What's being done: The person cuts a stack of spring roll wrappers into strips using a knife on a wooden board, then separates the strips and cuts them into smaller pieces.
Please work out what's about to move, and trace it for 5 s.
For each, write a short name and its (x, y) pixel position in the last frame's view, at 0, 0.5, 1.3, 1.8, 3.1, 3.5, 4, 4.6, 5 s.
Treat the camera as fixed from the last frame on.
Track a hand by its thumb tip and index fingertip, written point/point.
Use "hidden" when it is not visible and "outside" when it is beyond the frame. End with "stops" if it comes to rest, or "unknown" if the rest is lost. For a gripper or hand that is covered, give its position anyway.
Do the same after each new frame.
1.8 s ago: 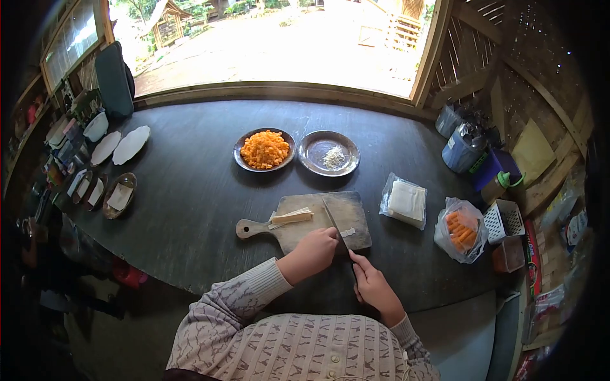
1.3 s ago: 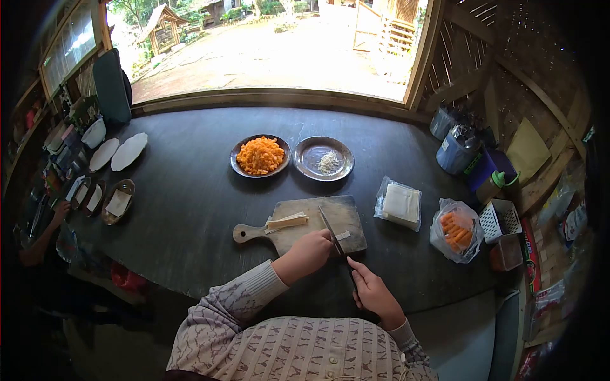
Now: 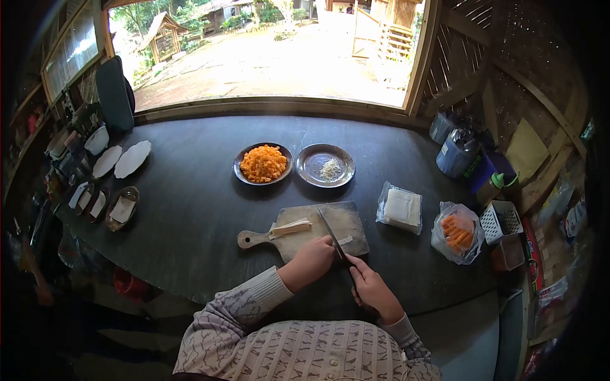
black-handled kitchen knife: (340, 252) (338, 249) (339, 249) (341, 258) (337, 252) (331, 243) (340, 258) (338, 255) (331, 245)

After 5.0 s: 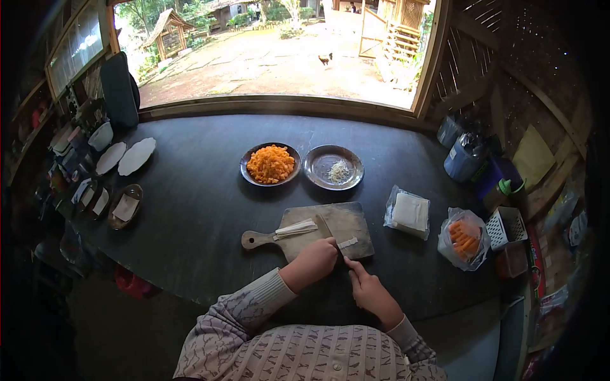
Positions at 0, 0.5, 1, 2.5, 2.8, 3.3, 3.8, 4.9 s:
black-handled kitchen knife: (338, 250) (346, 262) (340, 250) (342, 253) (346, 261) (349, 265) (350, 266) (343, 256)
right hand: (351, 270)/(346, 253) (358, 280)/(351, 266) (353, 270)/(346, 258) (351, 270)/(345, 258) (357, 278)/(351, 264) (361, 284)/(354, 270) (363, 287)/(356, 272) (354, 271)/(347, 260)

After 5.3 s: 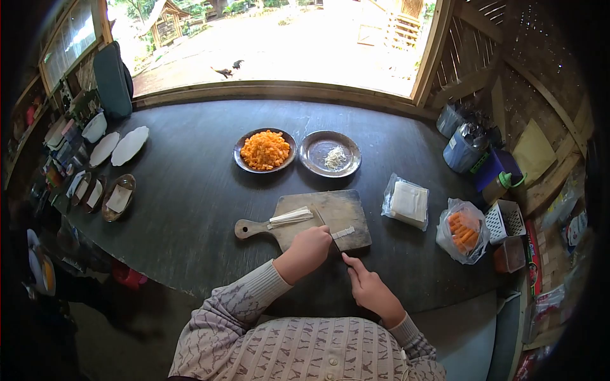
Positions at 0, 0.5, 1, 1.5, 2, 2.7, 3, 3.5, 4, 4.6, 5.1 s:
right hand: (348, 266)/(342, 251) (351, 278)/(347, 260) (349, 265)/(344, 248) (343, 271)/(340, 250) (354, 282)/(348, 263) (349, 276)/(345, 258) (352, 283)/(348, 263) (346, 270)/(341, 253) (352, 281)/(347, 262) (346, 271)/(342, 253) (343, 271)/(340, 252)

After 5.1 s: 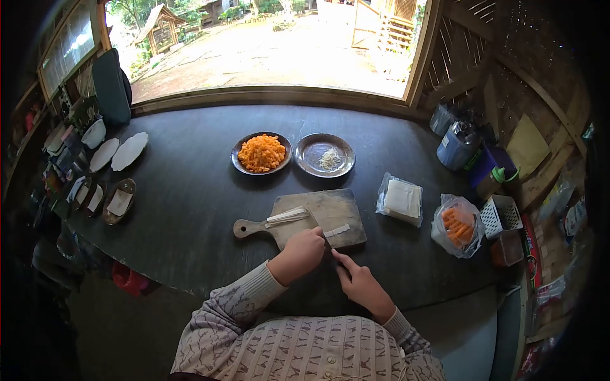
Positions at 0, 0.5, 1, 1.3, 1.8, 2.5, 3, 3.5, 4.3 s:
right hand: (339, 267)/(336, 249) (346, 276)/(341, 257) (340, 266)/(335, 249) (343, 271)/(337, 254) (335, 261)/(331, 243) (335, 262)/(330, 246) (339, 267)/(334, 251) (331, 258)/(327, 242) (331, 258)/(326, 240)

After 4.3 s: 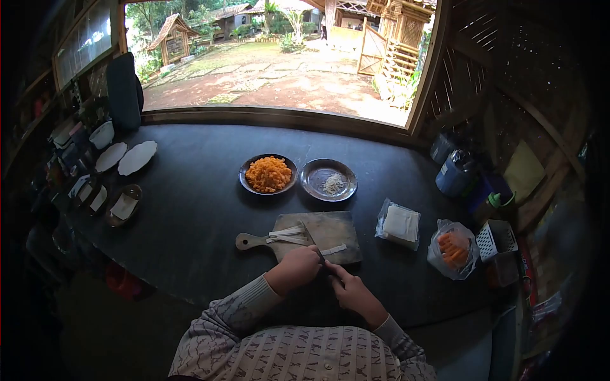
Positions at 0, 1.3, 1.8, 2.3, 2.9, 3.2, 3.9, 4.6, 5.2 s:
right hand: (331, 276)/(327, 260) (338, 286)/(334, 269) (331, 280)/(328, 263) (337, 287)/(333, 271) (337, 286)/(332, 270) (338, 289)/(333, 272) (336, 288)/(332, 272) (338, 289)/(333, 272) (333, 280)/(328, 264)

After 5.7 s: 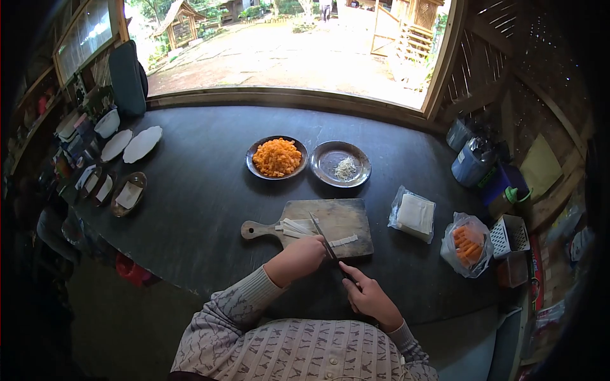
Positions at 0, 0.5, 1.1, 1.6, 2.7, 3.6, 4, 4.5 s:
black-handled kitchen knife: (335, 257) (331, 254) (340, 249) (346, 246) (363, 259) (352, 260) stops
bunch of long white wrapper strips: (296, 228) (296, 228) (303, 228) (300, 220) (301, 216) (297, 220) stops
left hand: (320, 256)/(319, 256) (320, 256)/(317, 258) (303, 242)/(307, 213) (305, 226)/(307, 214) (312, 217)/(310, 214) (332, 247)/(334, 244) (333, 247)/(332, 245) (335, 254)/(333, 248)
right hand: (344, 281)/(340, 263) (341, 279)/(336, 261) (347, 266)/(342, 249) (350, 264)/(348, 247) (384, 270)/(372, 259) (362, 285)/(358, 266) (357, 280)/(353, 262) (359, 286)/(354, 269)

